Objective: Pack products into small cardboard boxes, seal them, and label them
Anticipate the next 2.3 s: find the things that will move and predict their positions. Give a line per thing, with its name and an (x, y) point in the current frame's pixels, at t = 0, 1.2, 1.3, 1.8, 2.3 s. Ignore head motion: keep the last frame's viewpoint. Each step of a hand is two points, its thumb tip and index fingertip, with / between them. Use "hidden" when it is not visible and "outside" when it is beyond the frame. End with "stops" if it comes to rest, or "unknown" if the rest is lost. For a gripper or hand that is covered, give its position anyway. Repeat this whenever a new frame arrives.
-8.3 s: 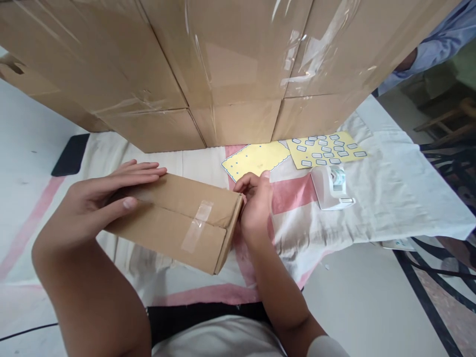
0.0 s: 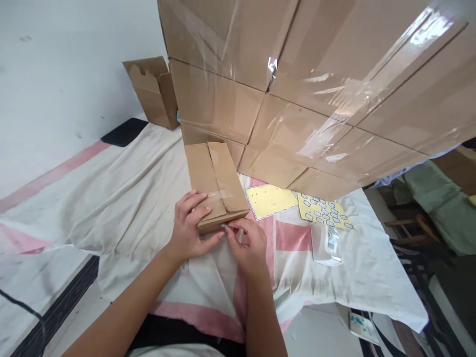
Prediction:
taped small cardboard box: (216, 184) (201, 179) (201, 179) (203, 181) (205, 180)
left hand: (222, 230)/(211, 210) (209, 227)/(207, 212) (207, 227)/(208, 211) (206, 226)/(207, 214) (215, 222)/(208, 212)
right hand: (229, 228)/(230, 226) (222, 230)/(217, 227) (222, 229)/(217, 226) (225, 219)/(244, 202) (225, 217)/(236, 218)

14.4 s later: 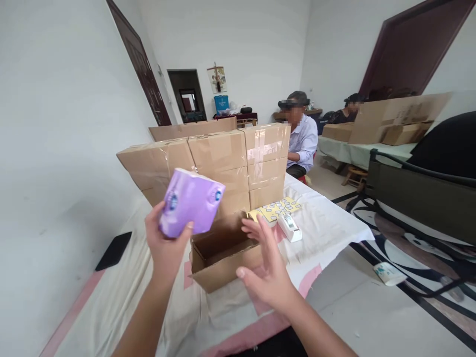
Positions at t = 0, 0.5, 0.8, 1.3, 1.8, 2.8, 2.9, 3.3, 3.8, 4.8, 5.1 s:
cardboard box with notched flaps: (225, 253) (225, 253) (223, 254) (221, 251) (221, 248) (216, 251) (214, 247) (215, 238) (218, 238) stops
purple tissue pack: (192, 203) (230, 227) (238, 235) (226, 247) (220, 249) (225, 237) stops
left hand: (192, 221)/(170, 203) (208, 245)/(216, 238) (225, 264)/(234, 265) (225, 265)/(234, 264) (226, 265)/(235, 261) unknown
right hand: (237, 264)/(257, 216) (229, 228)/(233, 199) (231, 239)/(235, 208) (231, 251)/(220, 245) (222, 250)/(218, 252) (248, 267)/(240, 240) (252, 258)/(242, 240) (244, 230)/(245, 213) (247, 227)/(237, 226) (298, 225)/(295, 228) (291, 224)/(293, 230)

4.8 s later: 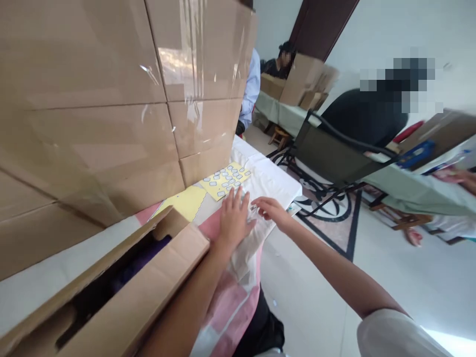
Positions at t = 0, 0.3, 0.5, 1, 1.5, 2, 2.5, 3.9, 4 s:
strip of clear tape: hidden hidden (249, 204) (255, 209) (259, 219) (265, 221) (286, 235) (313, 273) (312, 274)
left hand: (254, 219)/(250, 193) (251, 212)/(243, 189) stops
right hand: (257, 202)/(252, 204) (248, 201)/(251, 207) (246, 203)/(254, 205) (255, 208)/(268, 214) (260, 225)/(277, 229) (270, 226)/(286, 233) (292, 243)/(308, 254) (324, 285)/(343, 303) (322, 282)/(341, 299)

